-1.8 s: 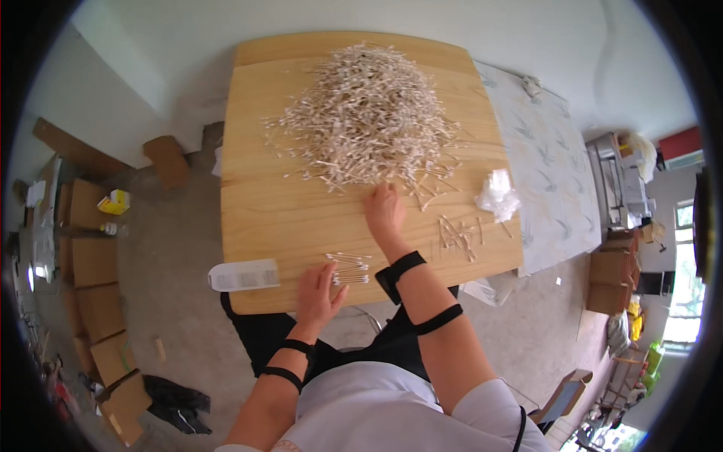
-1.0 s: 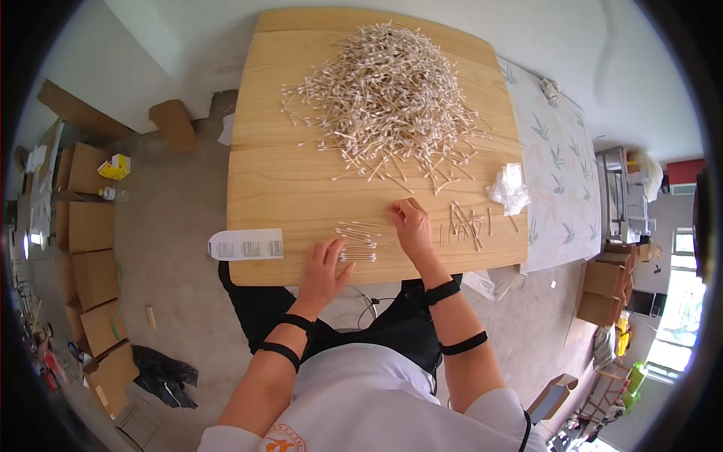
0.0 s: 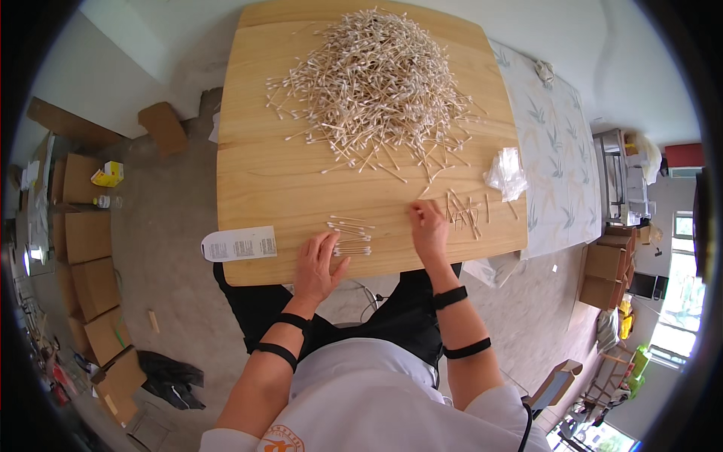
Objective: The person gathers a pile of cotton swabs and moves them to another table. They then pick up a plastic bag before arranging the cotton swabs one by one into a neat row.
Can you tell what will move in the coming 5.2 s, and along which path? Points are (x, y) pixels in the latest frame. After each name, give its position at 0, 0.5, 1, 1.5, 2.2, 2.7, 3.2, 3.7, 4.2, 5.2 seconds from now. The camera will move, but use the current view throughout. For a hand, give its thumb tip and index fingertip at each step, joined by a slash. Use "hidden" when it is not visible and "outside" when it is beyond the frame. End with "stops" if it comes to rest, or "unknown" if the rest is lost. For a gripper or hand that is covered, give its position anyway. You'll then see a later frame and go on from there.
handful of cotton swabs: hidden hidden hidden hidden hidden hidden (424, 91) (411, 74) (380, 115) hidden
wooden cotton swab: (428, 186) (409, 186) (390, 171) (433, 186) (427, 177) hidden hidden hidden hidden hidden
right hand: (414, 210)/(415, 208) (388, 210)/(392, 210) (396, 174)/(400, 169) (440, 194)/(442, 196) (437, 182)/(436, 180) (414, 120)/(411, 109) (405, 98)/(440, 68) (411, 83)/(416, 56) (401, 132)/(414, 106) (403, 149)/(402, 126)

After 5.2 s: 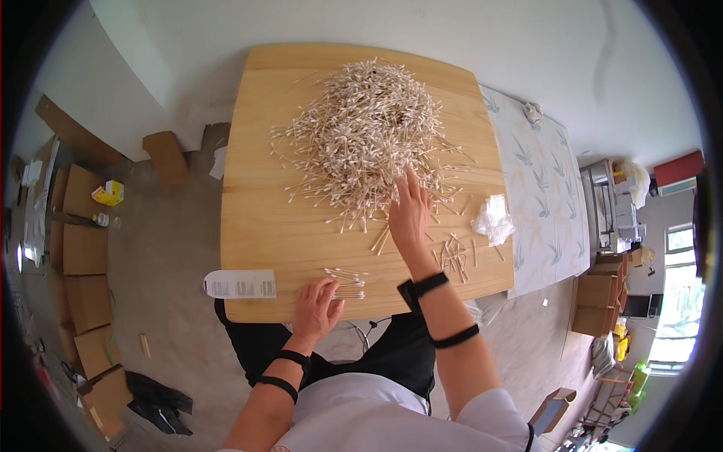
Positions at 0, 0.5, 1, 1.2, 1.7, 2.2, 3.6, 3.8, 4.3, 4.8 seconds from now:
wooden cotton swab: hidden hidden (361, 258) (361, 258) (361, 258) (361, 258) (348, 282) (347, 320) (347, 328) (364, 256)
left hand: (341, 303)/(337, 283) (343, 302)/(340, 282) (343, 302)/(339, 282) (343, 303)/(339, 282) (343, 302)/(338, 281) (344, 302)/(340, 282) (325, 296)/(322, 280) (338, 319)/(339, 301) (340, 322)/(345, 317) (312, 299)/(311, 290)
right hand: (397, 199)/(397, 177) (370, 215)/(377, 217) (382, 238)/(384, 234) (398, 237)/(399, 232) (369, 246)/(369, 244) (361, 225)/(364, 224) (358, 302)/(355, 303) (358, 339)/(351, 337) (361, 349)/(356, 342) (378, 267)/(381, 265)

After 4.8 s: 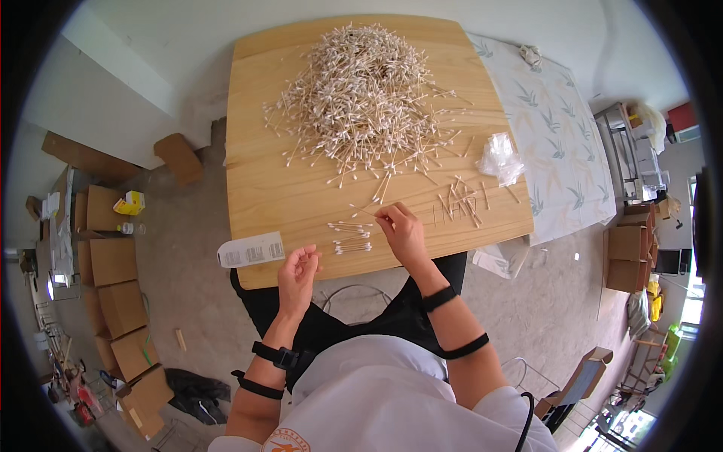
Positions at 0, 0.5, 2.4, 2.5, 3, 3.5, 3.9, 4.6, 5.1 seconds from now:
wooden cotton swab: (365, 209) (363, 210) (344, 226) (344, 228) (349, 240) (352, 236) (348, 209) (341, 221) (341, 221)
left hand: (315, 257)/(315, 249) (326, 253)/(322, 243) (320, 220)/(326, 206) (319, 223)/(324, 208) (320, 242)/(323, 223) (324, 243)/(330, 230) (311, 219)/(310, 209) (310, 242)/(308, 233) (311, 243)/(308, 234)
right hand: (379, 218)/(382, 216) (388, 224)/(389, 221) (364, 247)/(365, 223) (364, 250)/(364, 224) (368, 254)/(370, 238) (372, 242)/(371, 232) (369, 209)/(369, 208) (398, 234)/(400, 226) (357, 214)/(360, 213)

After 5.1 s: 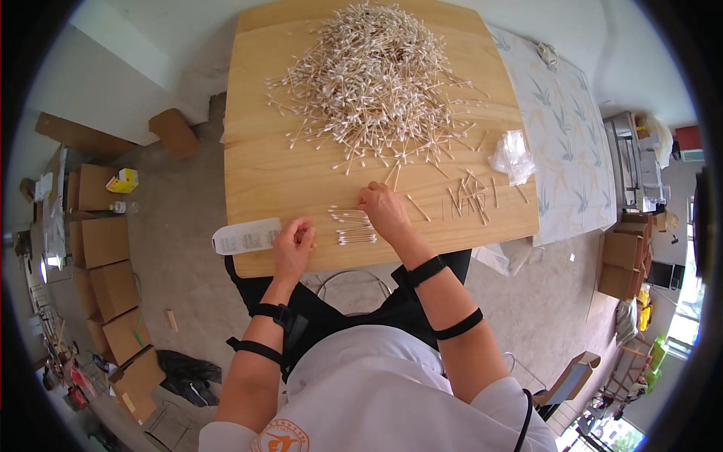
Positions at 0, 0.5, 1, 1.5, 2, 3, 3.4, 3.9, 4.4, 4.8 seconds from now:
wooden cotton swab: (418, 208) (418, 208) (388, 202) (362, 197) (349, 203) (351, 210) hidden hidden hidden hidden
wooden cotton swab: (396, 179) (396, 179) (396, 179) (396, 179) (394, 185) (386, 197) (359, 208) (354, 209) hidden hidden
left hand: (311, 230)/(309, 221) (308, 228)/(308, 221) (303, 223)/(308, 222) (322, 218)/(323, 201) (328, 209)/(331, 191) (333, 218)/(328, 203) (320, 218)/(316, 198) (327, 218)/(330, 202) (339, 240)/(337, 212) (340, 250)/(337, 212)
right hand: (362, 203)/(365, 202) (453, 204)/(458, 199) (388, 207)/(391, 206) (386, 211)/(385, 202) (403, 198)/(407, 197) (394, 204)/(396, 203) (384, 209)/(380, 201) (380, 211)/(375, 203) (376, 221)/(365, 208) (368, 248)/(370, 212)

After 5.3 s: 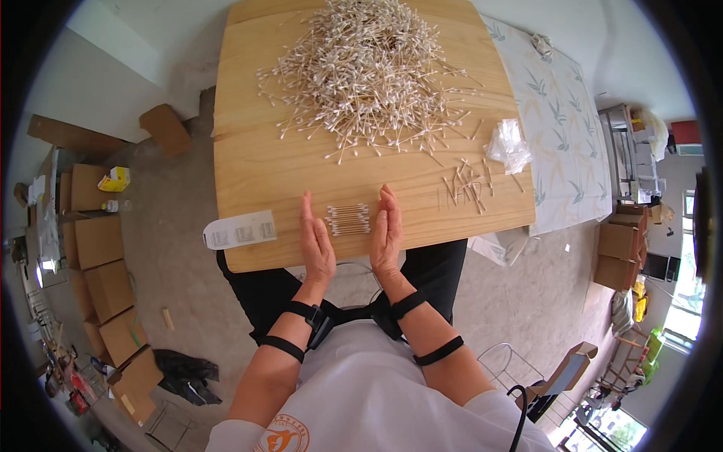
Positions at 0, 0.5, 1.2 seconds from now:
left hand: (320, 219)/(306, 195) (339, 220)/(327, 194) (333, 242)/(324, 205)
right hand: (381, 211)/(381, 192) (369, 213)/(367, 195) (395, 220)/(392, 211)

